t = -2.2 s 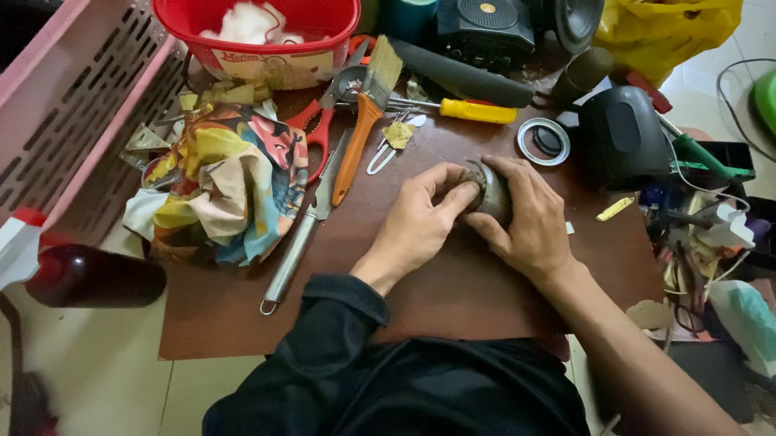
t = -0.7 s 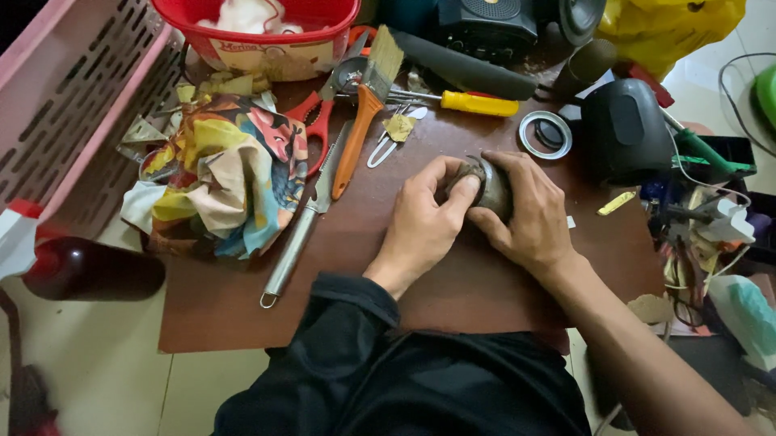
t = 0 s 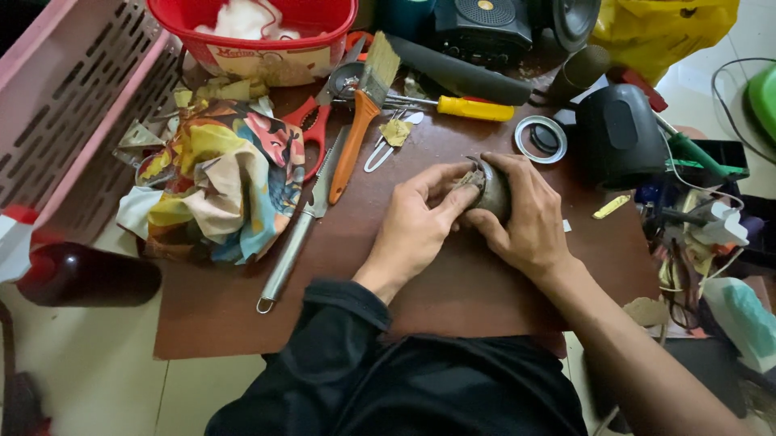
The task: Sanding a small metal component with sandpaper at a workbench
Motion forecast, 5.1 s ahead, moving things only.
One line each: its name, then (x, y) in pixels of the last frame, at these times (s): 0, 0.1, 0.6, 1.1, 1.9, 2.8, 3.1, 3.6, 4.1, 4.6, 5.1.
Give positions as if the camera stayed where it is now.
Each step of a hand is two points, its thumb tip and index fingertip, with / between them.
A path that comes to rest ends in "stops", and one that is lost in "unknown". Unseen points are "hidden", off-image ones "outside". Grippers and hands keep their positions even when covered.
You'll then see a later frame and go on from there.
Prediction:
small folded piece of sandpaper: (468, 179) (468, 176) (452, 178) (452, 181) stops

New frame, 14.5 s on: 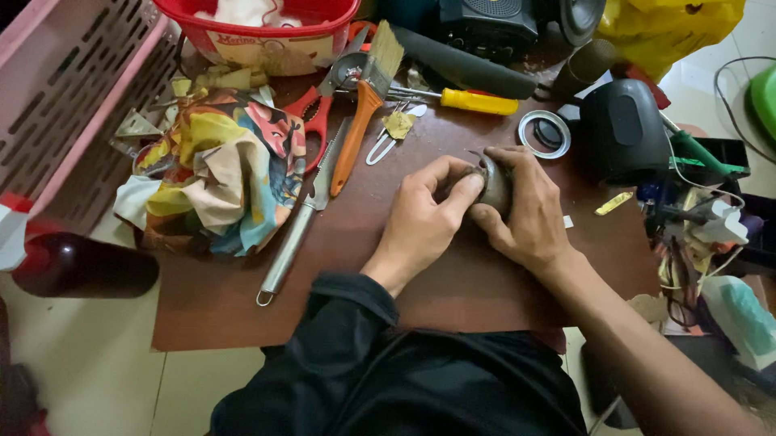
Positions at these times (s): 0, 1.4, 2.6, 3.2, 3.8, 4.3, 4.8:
dark metal cup-shaped component: (495, 185) (494, 151) (486, 182) (496, 179) stops
small folded piece of sandpaper: (475, 171) (447, 151) (455, 154) (458, 163) (466, 150) (462, 147) (461, 154)
left hand: (476, 178)/(482, 180) (445, 158)/(451, 158) (454, 155)/(457, 158) (461, 171)/(467, 175) (465, 155)/(470, 153) (462, 155)/(468, 154) (467, 161)/(471, 165)
right hand: (471, 208)/(491, 152) (484, 185)/(478, 164) (465, 203)/(473, 156) (474, 189)/(481, 148) (481, 188)/(484, 149) stops

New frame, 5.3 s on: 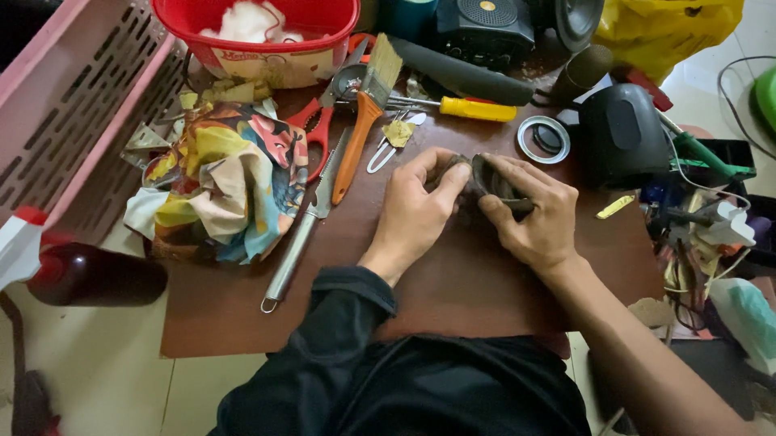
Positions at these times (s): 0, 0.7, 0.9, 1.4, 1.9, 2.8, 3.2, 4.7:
left hand: (464, 167)/(467, 169) (464, 168)/(466, 169) (466, 174)/(470, 176) (463, 178)/(467, 181) (465, 183)/(469, 184) (462, 174)/(467, 179) stops

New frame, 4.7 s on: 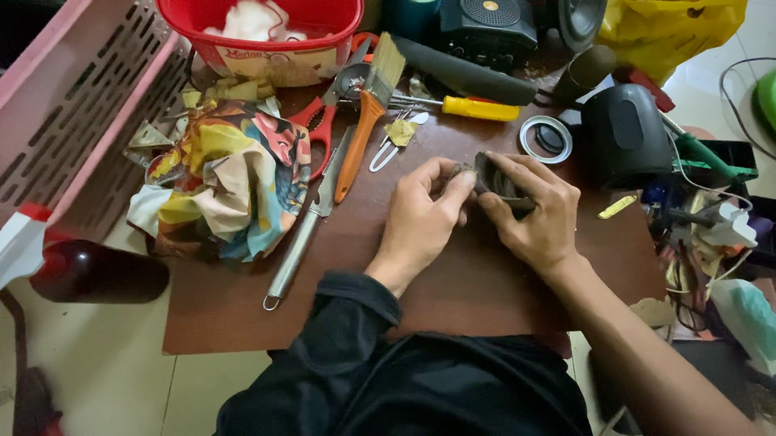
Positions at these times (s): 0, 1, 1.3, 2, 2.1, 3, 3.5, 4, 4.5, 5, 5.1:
small folded piece of sandpaper: (463, 168) (461, 169) (463, 165) (464, 171) (463, 155) (464, 150) (467, 152) stops
left hand: (469, 175)/(475, 180) (465, 176)/(471, 179) (467, 173)/(473, 179) (470, 180)/(475, 182) (467, 162)/(472, 162) (470, 157)/(473, 161) (475, 158)/(476, 158) (475, 163)/(479, 163) (471, 160)/(478, 160) (471, 156)/(476, 154) (472, 162)/(478, 160)

